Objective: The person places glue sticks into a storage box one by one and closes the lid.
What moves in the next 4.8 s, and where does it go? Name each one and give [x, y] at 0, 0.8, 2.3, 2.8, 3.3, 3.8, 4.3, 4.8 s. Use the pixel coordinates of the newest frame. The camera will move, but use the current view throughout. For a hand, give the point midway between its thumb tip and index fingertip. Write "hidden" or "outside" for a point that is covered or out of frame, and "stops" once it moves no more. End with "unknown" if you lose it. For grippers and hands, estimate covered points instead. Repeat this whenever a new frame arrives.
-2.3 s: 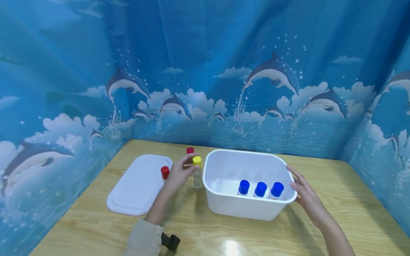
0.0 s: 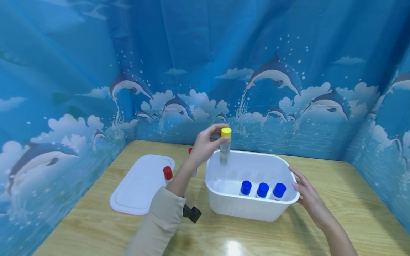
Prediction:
yellow-capped clear glue stick: [225, 146] [239, 162] [241, 179] stops
left hand: [228, 131] [242, 151] [245, 171] [245, 172] [246, 169] [241, 154] [191, 149] [166, 159]

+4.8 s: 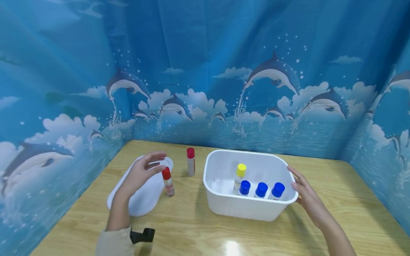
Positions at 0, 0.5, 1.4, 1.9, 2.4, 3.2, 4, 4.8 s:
red-capped clear glue stick: [168, 181] [168, 181] [170, 180] [174, 173] [178, 164] [196, 143] [221, 155] [231, 176]
left hand: [164, 160] [166, 170] [170, 169] [175, 160] [178, 148] [197, 126] [224, 139] [236, 165]

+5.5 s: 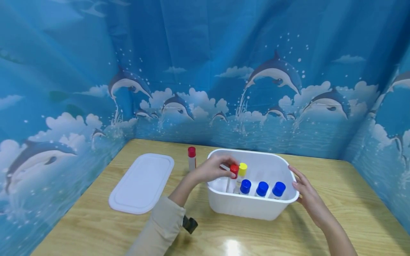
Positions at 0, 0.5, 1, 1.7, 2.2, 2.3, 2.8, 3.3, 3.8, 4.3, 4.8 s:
crimson-capped glue stick: [192, 160] [192, 160] [192, 160] [192, 160] [192, 160] [192, 160] [192, 160] [192, 161] [193, 160] [195, 152] [200, 145]
left hand: [237, 172] [235, 177] [236, 178] [237, 177] [227, 157] [220, 150] [190, 143] [192, 151] [193, 149] [196, 140] [200, 132]

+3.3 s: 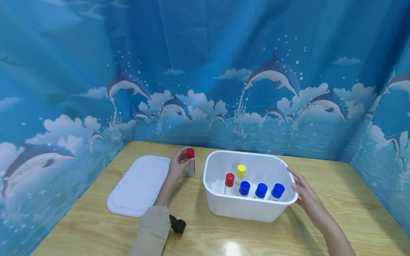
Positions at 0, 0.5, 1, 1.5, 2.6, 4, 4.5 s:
crimson-capped glue stick: [191, 163] [192, 162] [194, 153] [199, 147] [217, 148] [214, 172] [214, 178]
left hand: [191, 153] [192, 151] [195, 142] [199, 133] [214, 132] [217, 158] [217, 163]

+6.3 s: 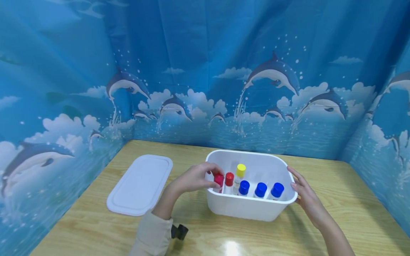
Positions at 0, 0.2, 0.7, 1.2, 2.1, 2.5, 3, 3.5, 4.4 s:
left hand: [221, 182] [221, 182] [222, 184] [221, 184] [223, 186] [223, 185] [209, 168] [165, 165] [117, 177]

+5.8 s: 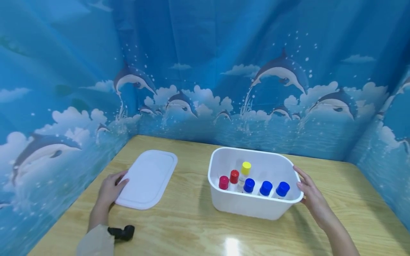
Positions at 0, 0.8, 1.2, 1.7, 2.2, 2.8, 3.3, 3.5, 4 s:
white plastic box lid: [146, 179] [146, 179] [145, 179] [143, 179] [142, 178] [145, 173] [151, 168] [154, 164] [159, 155]
left hand: [125, 175] [124, 174] [122, 173] [121, 174] [120, 171] [124, 163] [128, 155] [130, 152] [136, 142]

